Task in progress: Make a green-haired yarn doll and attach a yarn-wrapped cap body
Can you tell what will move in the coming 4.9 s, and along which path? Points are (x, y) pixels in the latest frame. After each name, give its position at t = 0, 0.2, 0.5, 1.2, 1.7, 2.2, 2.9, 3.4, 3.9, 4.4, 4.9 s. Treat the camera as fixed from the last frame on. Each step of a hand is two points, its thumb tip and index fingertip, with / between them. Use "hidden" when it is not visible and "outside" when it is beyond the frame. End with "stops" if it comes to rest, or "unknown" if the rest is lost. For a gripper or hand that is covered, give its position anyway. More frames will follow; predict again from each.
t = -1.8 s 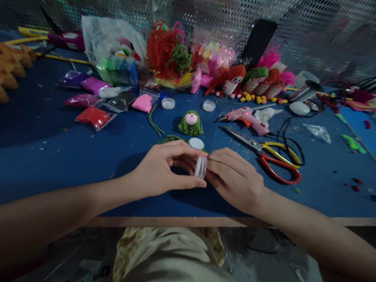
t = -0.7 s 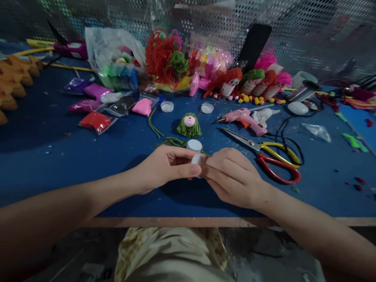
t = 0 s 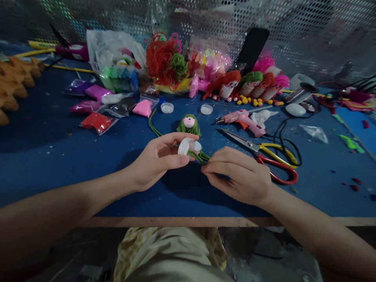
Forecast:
translucent bottle cap with green yarn tuft: (186, 148) (182, 144) (199, 166) (206, 174) stops
bunch of green yarn strands: (152, 123) (152, 123) (152, 123) (172, 136) (188, 148) (199, 166) (202, 171) (204, 180) (207, 170) (218, 158) (243, 156)
left hand: (196, 159)/(197, 140) (190, 150)/(194, 136) (207, 171)/(204, 165) (149, 133)/(156, 138) (187, 147)/(185, 150) (199, 170)/(196, 169) (201, 174)/(198, 175) (206, 188)/(195, 182) (208, 175)/(197, 181) (204, 170)/(205, 180) (209, 167)/(205, 186)
right hand: (206, 172)/(201, 173) (206, 199)/(212, 199) (203, 173)/(197, 157) (207, 152)/(208, 163) (207, 156)/(206, 154) (201, 168)/(197, 167) (203, 171)/(200, 170) (202, 181)/(201, 180) (211, 159)/(207, 162) (231, 140)/(228, 145) (243, 146)/(239, 152)

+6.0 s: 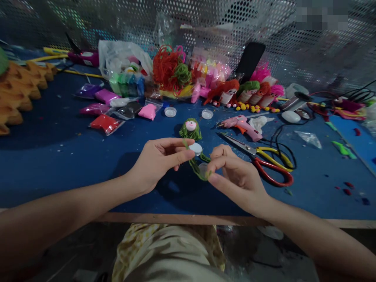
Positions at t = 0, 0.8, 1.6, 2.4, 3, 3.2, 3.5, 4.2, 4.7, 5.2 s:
bunch of green yarn strands: (196, 166) (202, 168) (207, 164) (212, 169) (201, 191) (198, 187) (199, 182) (196, 186) (187, 179) (187, 147)
left hand: (199, 156)/(195, 145) (203, 170)/(203, 166) (206, 170)/(200, 161) (208, 164)/(200, 171) (208, 170)/(202, 170) (209, 166)/(201, 171) (204, 168)/(198, 175) (206, 182)/(198, 183) (204, 174)/(198, 178) (192, 157)/(189, 161)
right hand: (206, 175)/(207, 179) (203, 167)/(202, 168) (211, 161)/(210, 165) (218, 172)/(211, 174) (212, 190)/(193, 194) (210, 197)/(193, 199) (208, 182)/(201, 174) (202, 175)/(200, 178) (202, 171)/(200, 167) (204, 182)/(203, 164)

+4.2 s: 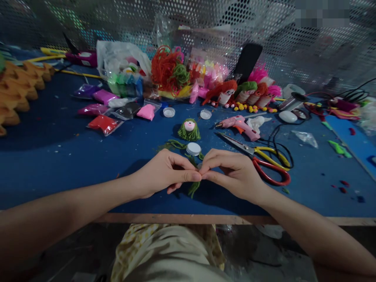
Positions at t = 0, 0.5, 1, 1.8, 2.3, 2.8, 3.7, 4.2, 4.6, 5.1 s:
translucent bottle cap with green yarn tuft: (204, 174) (204, 174) (203, 170) (201, 155) (195, 146) (194, 145) (194, 144) (196, 148) stops
bunch of green yarn strands: (194, 186) (186, 179) (186, 147) (186, 150) (185, 152) (183, 151) (182, 152) (190, 153) stops
pink hot glue gun: (237, 124) (237, 124) (237, 124) (237, 124) (236, 122) (241, 119) (253, 125) (248, 129) stops
left hand: (205, 181)/(196, 183) (202, 173)/(197, 178) (190, 157)/(187, 161) (200, 163)/(199, 166) (190, 140)/(187, 144) (187, 136)/(188, 139) (190, 144)/(189, 149) (190, 156)/(195, 156) (190, 157)/(195, 158) (191, 159)/(195, 160)
right hand: (201, 175)/(199, 178) (201, 170)/(198, 167) (202, 182)/(202, 164) (201, 165)/(202, 154) (234, 129)/(240, 134) (241, 125)/(249, 118) (232, 135)/(248, 123) (236, 136)/(246, 119) (237, 138)/(244, 118) (244, 138)/(243, 119)

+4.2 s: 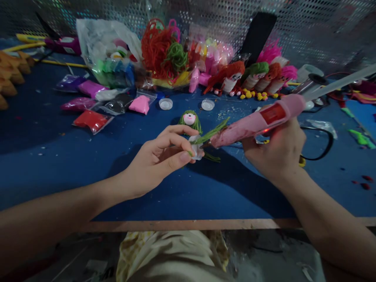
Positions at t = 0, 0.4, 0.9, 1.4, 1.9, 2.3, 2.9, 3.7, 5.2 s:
bunch of green yarn strands: (190, 154) (191, 155) (192, 156) (192, 156) (192, 156) (192, 155) (198, 158) (205, 162) (224, 158)
pink hot glue gun: (260, 121) (258, 122) (257, 123) (260, 123) (261, 125) (263, 126) (252, 108) (249, 116) (249, 116)
left hand: (190, 157)/(195, 158) (190, 159)/(196, 160) (191, 161)/(196, 162) (192, 161)/(195, 161) (194, 160)/(195, 161) (193, 159)/(195, 160) (191, 146)/(190, 148) (202, 168)/(203, 167) (192, 153)/(190, 149)
right hand: (244, 130)/(257, 109) (245, 132)/(255, 107) (253, 131)/(254, 108) (254, 131)/(256, 106) (250, 135)/(255, 110) (248, 133)/(257, 111) (249, 121)/(260, 110) (214, 161)/(202, 166) (216, 146)/(213, 139)

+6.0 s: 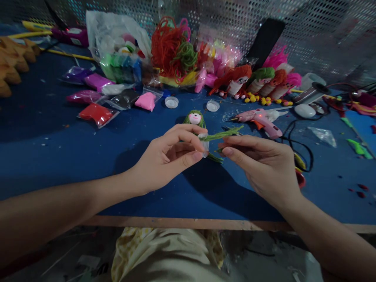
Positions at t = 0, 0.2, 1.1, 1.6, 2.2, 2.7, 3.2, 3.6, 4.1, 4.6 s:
translucent bottle cap with green yarn tuft: (203, 146) (204, 147) (205, 157) stops
bunch of green yarn strands: (220, 150) (219, 150) (214, 157) stops
left hand: (203, 157)/(202, 155) (203, 160)/(204, 157) (206, 168)/(207, 158) (207, 169)/(206, 158) (206, 168)/(208, 158) (207, 169)/(207, 159) (207, 169)/(207, 158) (207, 169)/(205, 154) (204, 167)/(204, 153) (204, 166)/(204, 152)
right hand: (222, 150)/(224, 141) (221, 150)/(225, 146) (223, 168)/(219, 181) (223, 171)/(217, 173) (221, 165)/(215, 173) (219, 163)/(214, 170) (218, 164)/(211, 165) (215, 161)/(213, 160) (217, 164)/(218, 155) (211, 167)/(215, 143)

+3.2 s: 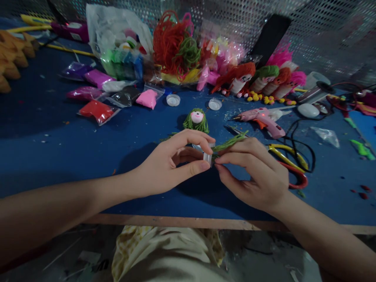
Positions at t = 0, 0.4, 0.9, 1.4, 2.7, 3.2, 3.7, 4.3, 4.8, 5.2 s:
bunch of green yarn strands: (216, 156) (218, 157) (215, 157) (215, 158) (228, 150) (228, 149) (228, 149) (229, 148) (227, 146) (228, 144)
left hand: (209, 169)/(209, 158) (209, 169)/(207, 153) (206, 167)/(206, 152) (206, 166)/(206, 151) (209, 169)/(208, 149) (209, 169)/(208, 149) (209, 170)/(210, 151) (209, 168)/(207, 148) stops
right hand: (220, 163)/(213, 164) (217, 160)/(215, 159) (219, 163)/(221, 154) (213, 166)/(218, 142) (218, 160)/(212, 164) (221, 164)/(210, 168) (218, 163)/(212, 167) (221, 163)/(209, 165) (228, 155)/(222, 160) (228, 160)/(222, 166)

